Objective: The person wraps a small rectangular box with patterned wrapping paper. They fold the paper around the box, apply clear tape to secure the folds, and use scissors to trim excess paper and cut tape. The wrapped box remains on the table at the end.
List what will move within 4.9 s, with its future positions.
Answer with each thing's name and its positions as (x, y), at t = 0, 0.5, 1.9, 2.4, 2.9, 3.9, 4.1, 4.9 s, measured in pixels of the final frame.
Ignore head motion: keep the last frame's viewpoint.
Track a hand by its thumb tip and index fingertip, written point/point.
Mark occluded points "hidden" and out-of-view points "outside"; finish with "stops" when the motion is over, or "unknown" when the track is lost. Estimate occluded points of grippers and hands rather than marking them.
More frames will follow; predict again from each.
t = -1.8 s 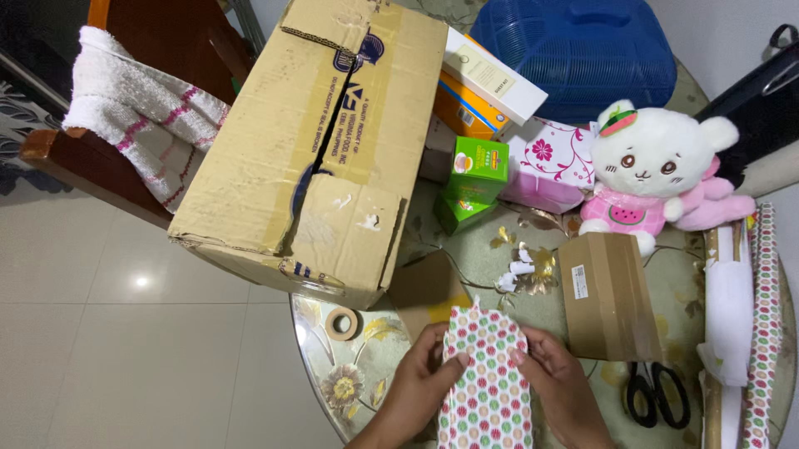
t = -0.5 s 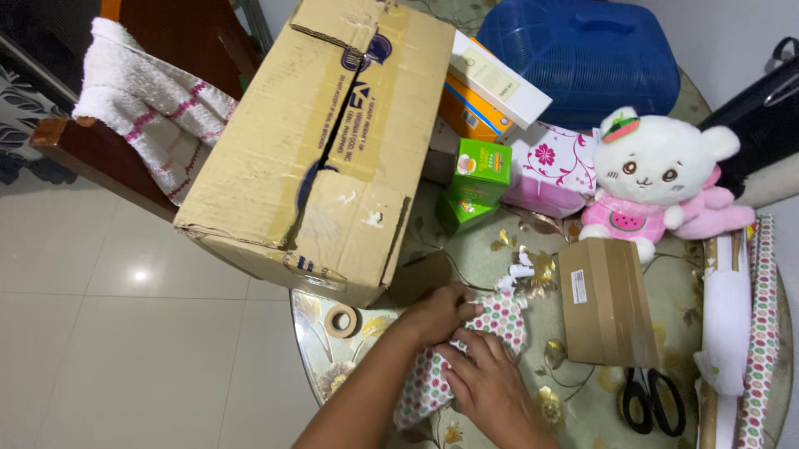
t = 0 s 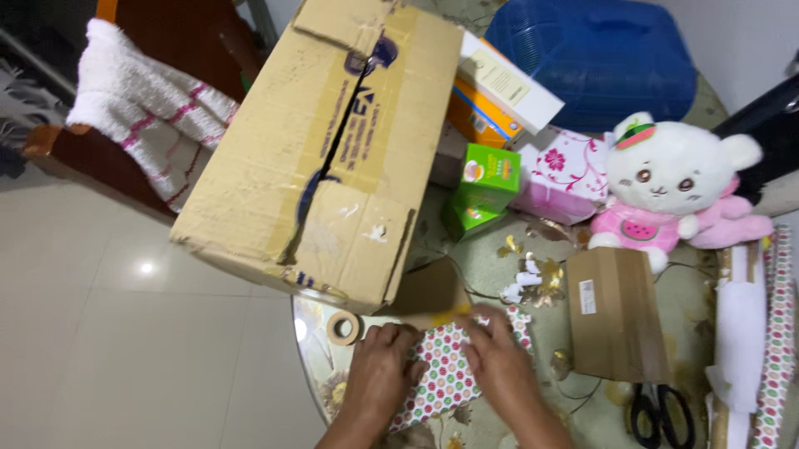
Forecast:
polka-dot wrapping paper package: (447, 367) (451, 370) (460, 398) (451, 400) (461, 393) (454, 392) (454, 389) (461, 396)
small roll of tape: (345, 328) (345, 328) (345, 328) (345, 328) (345, 328) (516, 341) (531, 361) (485, 371)
left hand: (422, 365)/(418, 333) (426, 349)/(425, 332) (452, 367)/(440, 366) (403, 401)/(387, 398) (431, 399)/(439, 386) (468, 409)/(468, 382) (468, 400)/(479, 376) (484, 409)/(470, 345)
right hand: (463, 348)/(458, 322) (471, 340)/(472, 328) (474, 368)/(475, 356) (473, 365)/(475, 354) (468, 365)/(478, 353) (533, 329)/(509, 330) (545, 353)/(529, 355) (501, 377)/(483, 371)

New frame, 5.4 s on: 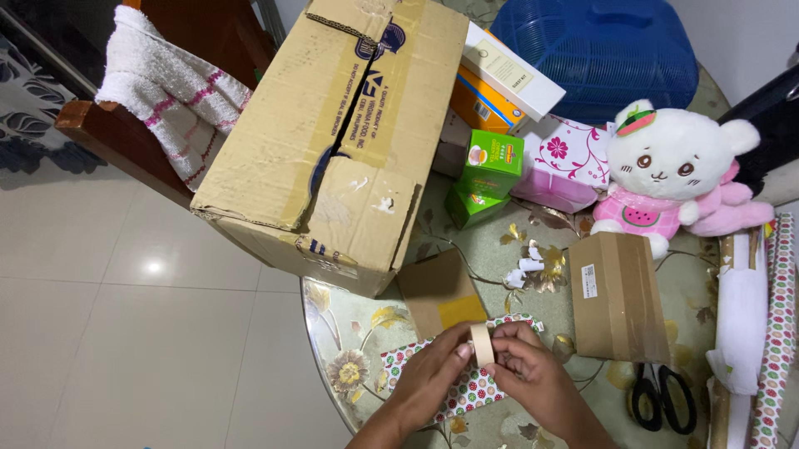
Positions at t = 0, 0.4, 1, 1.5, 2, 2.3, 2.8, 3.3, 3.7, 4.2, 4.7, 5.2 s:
left hand: (464, 344)/(471, 328) (486, 372)/(475, 331) (491, 365)/(477, 332) (487, 371)/(477, 332) (484, 370)/(477, 330) (484, 367)/(478, 333) (482, 364)/(476, 329) (482, 361)/(475, 330) (488, 361)/(480, 335) (489, 365)/(482, 336) (488, 370)/(483, 331) (490, 379)/(480, 352)
right hand: (486, 370)/(478, 351) (501, 364)/(499, 330) (500, 364)/(493, 341) (496, 362)/(491, 350) (494, 350)/(491, 338) (498, 360)/(489, 346) (491, 344)/(489, 334) (495, 355)/(491, 337) (495, 351)/(494, 338) (498, 347)/(494, 336) (497, 349)/(498, 337) (498, 356)/(495, 341)

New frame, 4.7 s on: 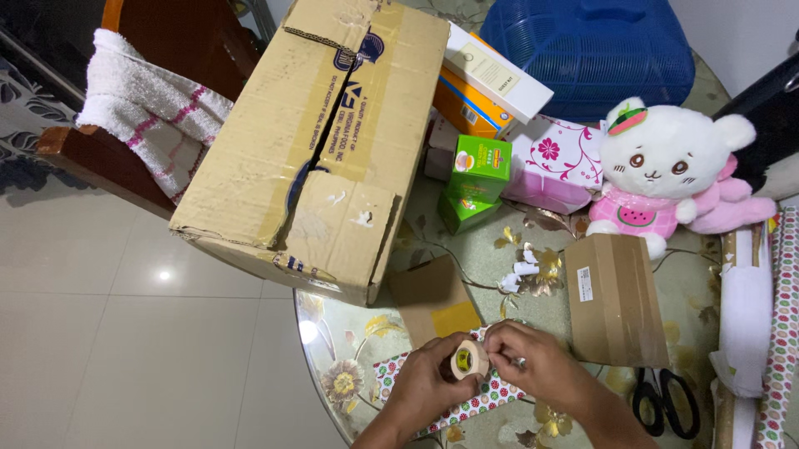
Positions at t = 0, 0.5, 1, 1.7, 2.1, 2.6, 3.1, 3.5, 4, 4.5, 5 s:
small roll of tape: (467, 360) (463, 366) (461, 372) (482, 370) (481, 367) (475, 365) (478, 368) stops
black-handled scissors: (660, 385) (660, 385) (660, 385) (660, 385) (660, 385) (645, 379) (587, 416) (567, 407) (560, 409) (560, 409) (551, 374)
left hand: (478, 383)/(473, 342) (480, 392)/(471, 363) (472, 372)/(450, 363) (483, 374)/(482, 349) (481, 367)/(480, 350) (475, 363)/(475, 354) (482, 367)/(479, 353) (484, 373)/(475, 352) (485, 373)/(466, 339) (485, 375)/(471, 343) (483, 364)/(477, 357)
right hand: (488, 359)/(489, 347) (490, 367)/(486, 351) (490, 372)/(483, 364) (492, 364)/(494, 354) (498, 369)/(507, 359) (642, 404)/(659, 390) outside/(625, 426) outside/(597, 416) outside/(588, 416) outside/(588, 418) (583, 438)/(585, 390)

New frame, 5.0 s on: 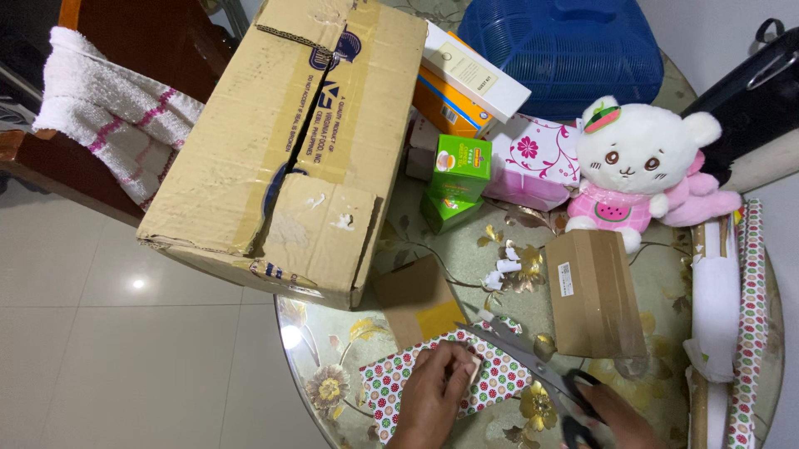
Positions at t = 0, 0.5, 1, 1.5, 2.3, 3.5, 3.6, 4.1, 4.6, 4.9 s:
black-handled scissors: (539, 367) (516, 379) (501, 368) (511, 379) (513, 376) (511, 376) (510, 374) (508, 369) (516, 345) (466, 337)
left hand: (472, 362)/(466, 355) (470, 363)/(474, 376) (470, 364)/(470, 379) (468, 369)/(471, 375) (457, 372)/(458, 382) (454, 370)/(461, 374) (453, 368)/(459, 372) (447, 364)/(455, 364) (465, 388)/(450, 353) (466, 391)/(449, 355)
right hand: (572, 429)/(573, 382) (542, 427)/(550, 388) (479, 357)/(482, 337) (505, 344)/(506, 337) (490, 328)/(490, 323) (537, 322)/(550, 295) (542, 391)/(547, 381) (526, 410)/(535, 357) (508, 393)/(524, 343) (491, 378)/(487, 326)

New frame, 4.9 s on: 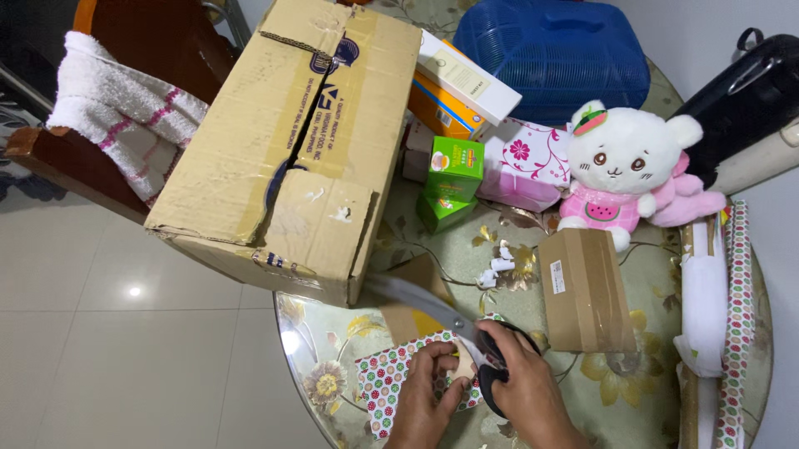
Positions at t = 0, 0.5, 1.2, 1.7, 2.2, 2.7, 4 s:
black-handled scissors: (464, 328) (467, 326) (532, 371) (531, 379) (532, 384) (545, 371) (533, 378)
left hand: (465, 383)/(449, 348) (474, 380)/(463, 346) (467, 349)/(466, 354) (469, 355)/(467, 361) (470, 355)/(471, 362) (473, 357)/(468, 341) (468, 360)/(449, 330)
right hand: (488, 371)/(485, 319) (489, 371)/(483, 316) (546, 430)/(539, 364) (555, 435)/(545, 378) (556, 435)/(548, 388) (561, 431)/(553, 367) (559, 437)/(551, 380)

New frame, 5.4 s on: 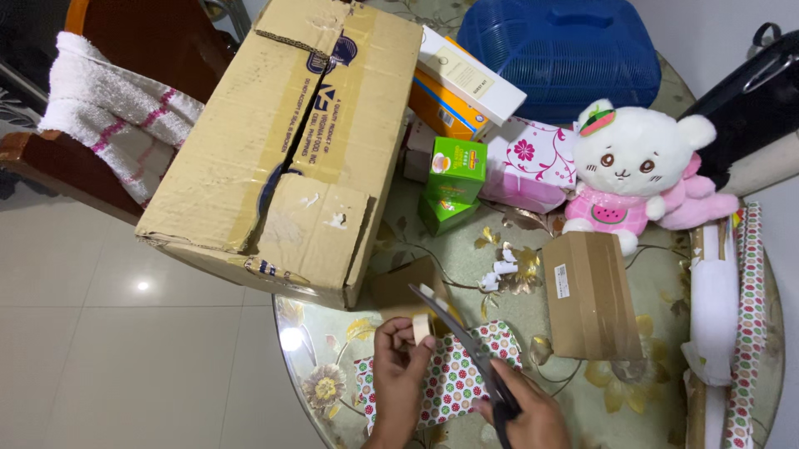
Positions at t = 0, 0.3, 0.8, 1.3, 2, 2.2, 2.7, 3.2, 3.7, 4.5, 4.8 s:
small roll of tape: (418, 329) (391, 294) hidden hidden (383, 280) stops
black-handled scissors: (476, 353) (466, 346) (460, 350) (458, 354) (461, 348) (478, 344) (548, 367) (456, 386) stops
left hand: (430, 338)/(414, 320) (396, 312)/(391, 304) (397, 305)/(401, 271) (417, 291)/(408, 283) (429, 350)/(420, 330) (428, 387)/(419, 369) (424, 400)/(427, 379) (378, 387)/(369, 373) (345, 388)/(321, 369) (354, 403)/(324, 372) (411, 411)/(399, 379)
right hand: (475, 407)/(494, 356) (467, 394)/(488, 350) (463, 392)/(479, 349) (462, 395)/(475, 346) (463, 394)/(475, 343) (480, 386)/(495, 354) (560, 426)/(574, 365) (438, 384)/(432, 353) (432, 379)/(422, 348) (423, 371)/(418, 348) (423, 365)/(419, 348)

